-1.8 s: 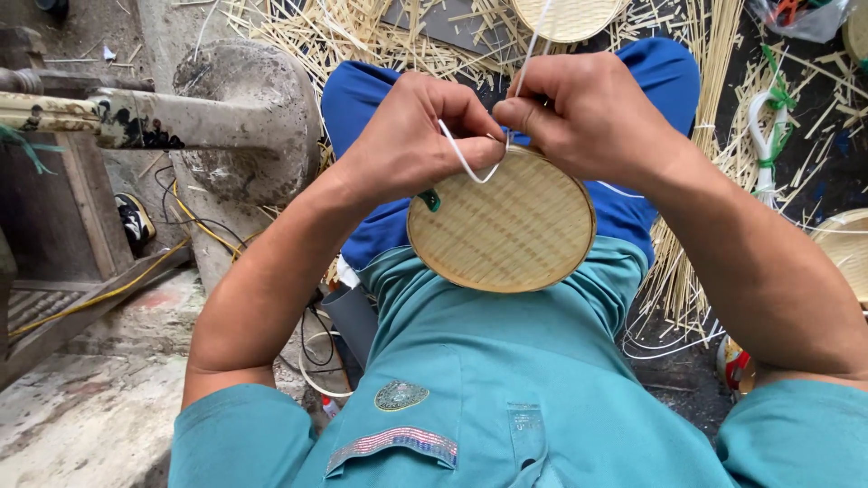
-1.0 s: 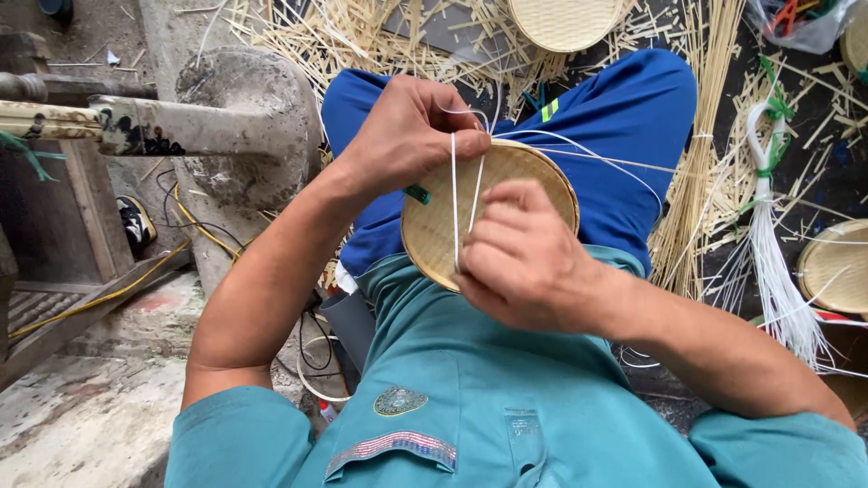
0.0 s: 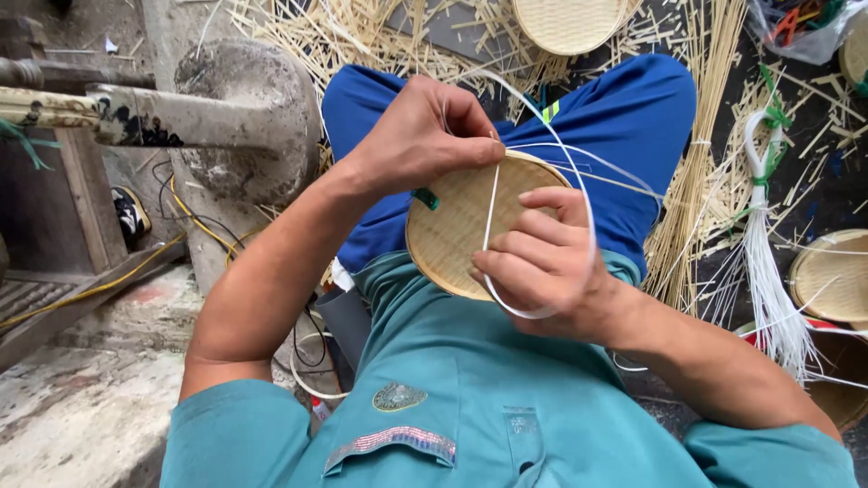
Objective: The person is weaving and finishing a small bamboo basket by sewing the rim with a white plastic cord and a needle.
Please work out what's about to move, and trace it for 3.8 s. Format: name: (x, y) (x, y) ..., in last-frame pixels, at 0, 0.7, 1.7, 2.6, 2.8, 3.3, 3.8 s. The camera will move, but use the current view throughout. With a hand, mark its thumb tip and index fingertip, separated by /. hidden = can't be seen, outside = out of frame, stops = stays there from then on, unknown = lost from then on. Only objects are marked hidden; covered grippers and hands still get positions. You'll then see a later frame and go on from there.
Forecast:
small round bamboo basket with green clip: (488, 224) (487, 227) (512, 227) (527, 177) (516, 177) (513, 179) (497, 163)
white plastic cord: (522, 312) (532, 162) (493, 229) (470, 210) (442, 231) (430, 249) (607, 187)
left hand: (497, 149)/(490, 146) (497, 153)/(500, 149) (520, 156)/(521, 149) (505, 219)/(488, 202) (503, 214)/(495, 199) (501, 216)/(493, 211) (483, 201)/(475, 199)
right hand: (474, 266)/(481, 257) (506, 187)/(487, 172) (546, 140)/(549, 129) (547, 198)/(543, 200) (530, 202)/(532, 202) (534, 205)/(528, 208) (546, 221)/(556, 185)

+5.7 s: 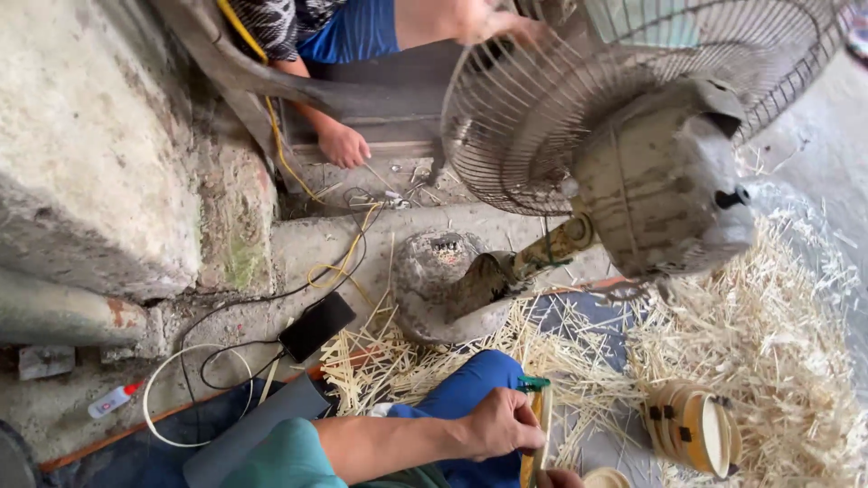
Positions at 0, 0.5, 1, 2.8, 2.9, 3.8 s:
small round bamboo basket with green clip: (537, 436) (552, 431) (557, 429) (584, 431) (565, 428) (546, 439)
left hand: (544, 437)/(534, 430) (558, 439)/(548, 432) (567, 438)/(555, 429) (582, 441)/(585, 429) (575, 436)/(577, 416) (564, 415)/(564, 406)

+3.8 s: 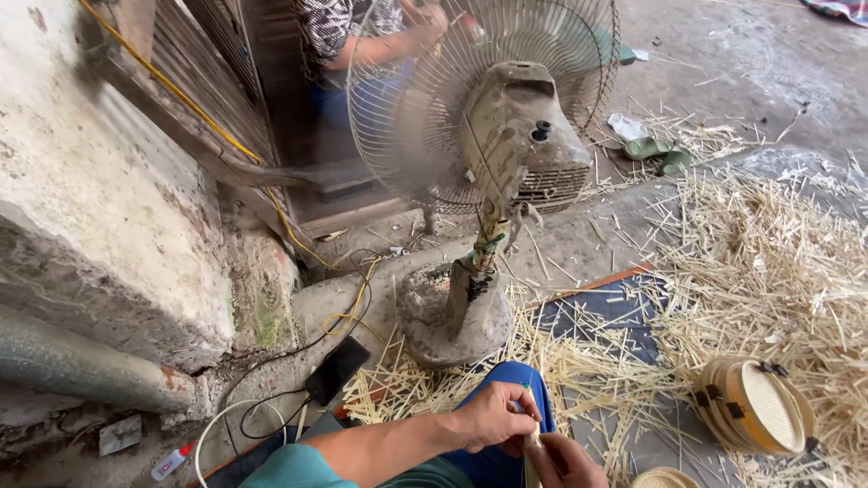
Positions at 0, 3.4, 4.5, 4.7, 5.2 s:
small round bamboo basket with green clip: (532, 454) outside outside outside outside
left hand: (537, 424)/(537, 416) outside (558, 481)/(572, 487) (559, 485)/outside outside

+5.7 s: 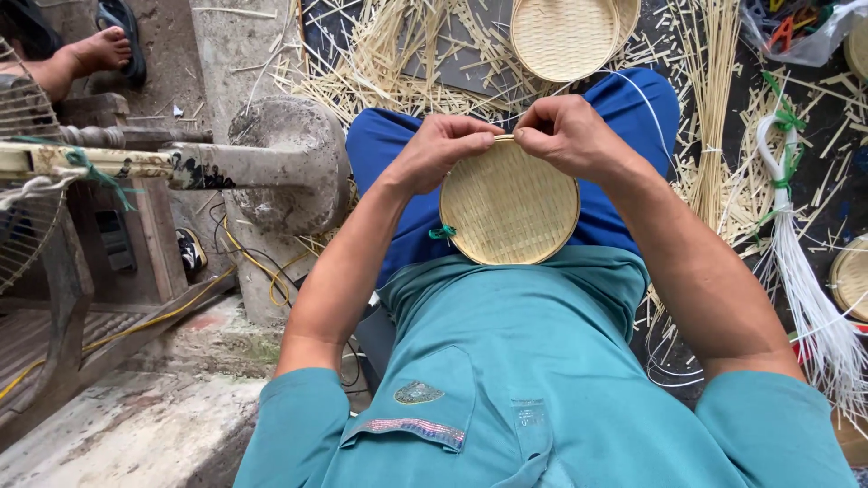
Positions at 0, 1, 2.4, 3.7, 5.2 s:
small round bamboo basket with green clip: (510, 201) (497, 201) (451, 216) (447, 194) (446, 203)
white plastic cord: (648, 106) hidden (390, 308) (451, 312) (453, 322)
left hand: (488, 139)/(498, 134) (497, 144)/(502, 136) (420, 158)/(417, 135) (421, 139)/(419, 138) (423, 145)/(431, 137)
right hand: (518, 134)/(520, 137) (491, 118)/(468, 88) (666, 196)/(664, 186) outside (436, 62)/(447, 66)

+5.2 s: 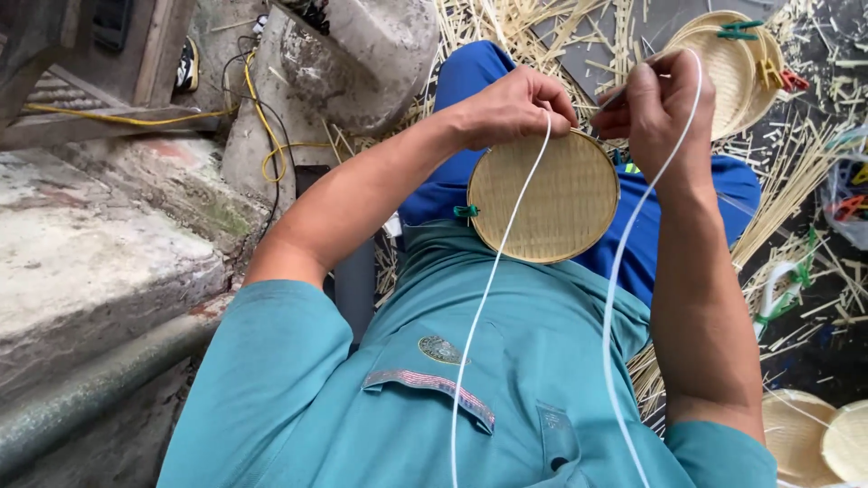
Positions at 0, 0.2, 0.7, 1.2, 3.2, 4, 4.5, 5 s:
small round bamboo basket with green clip: (542, 195) (542, 192) (546, 194) (549, 193) (504, 3) (587, 199) (590, 197) (571, 204)
white plastic cord: (481, 305) (489, 300) (471, 277) (483, 271) (581, 138) (669, 232) (670, 226) (609, 128)
thin metal needle tool: (609, 100) (606, 97) (593, 98) (596, 101) hidden (655, 141) (645, 142) hidden
left hand: (564, 129)/(572, 127) (564, 128)/(567, 125) (561, 127)/(562, 126) (568, 129)/(564, 127) outside (603, 164)/(619, 140) (605, 164)/(619, 141) (602, 159)/(611, 151)
right hand: (640, 63)/(643, 73) (633, 67)/(637, 71) (614, 67)/(619, 72) (614, 69)/(616, 75) (792, 316)/(800, 309) (681, 122)/(683, 120) (682, 122)/(680, 125) (640, 129)/(632, 124)

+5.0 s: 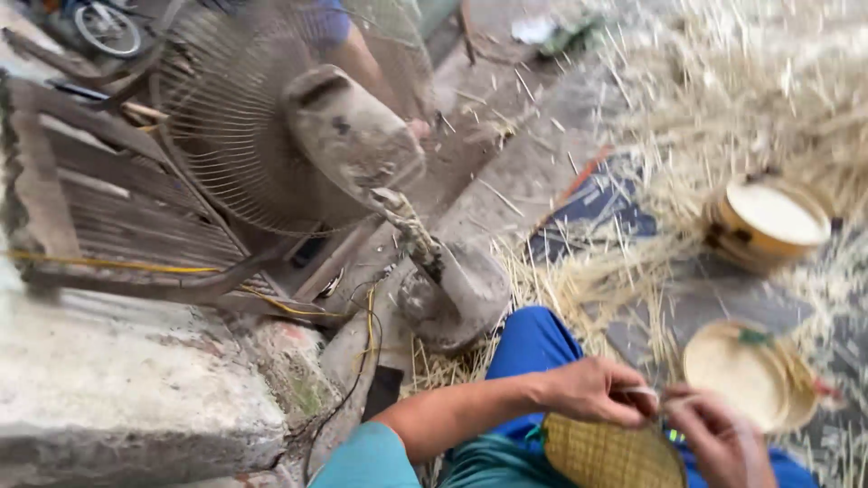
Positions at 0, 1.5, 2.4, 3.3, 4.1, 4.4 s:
small round bamboo basket with green clip: (613, 454) (578, 382) (583, 466) (580, 440) (588, 446) (589, 449)
white plastic cord: (644, 393) (590, 347) (664, 479) (617, 405) (668, 414) (659, 411)
left hand: (636, 418)/(644, 412) (572, 315)/(576, 307) (620, 429)/(650, 419) (605, 394)/(607, 389) (611, 401)/(606, 400) (611, 398)/(615, 393)
right hand: (676, 400)/(670, 395) outside (710, 439)/(702, 411) (615, 428)/(628, 444) (627, 411)/(626, 411) (628, 413)/(633, 416)

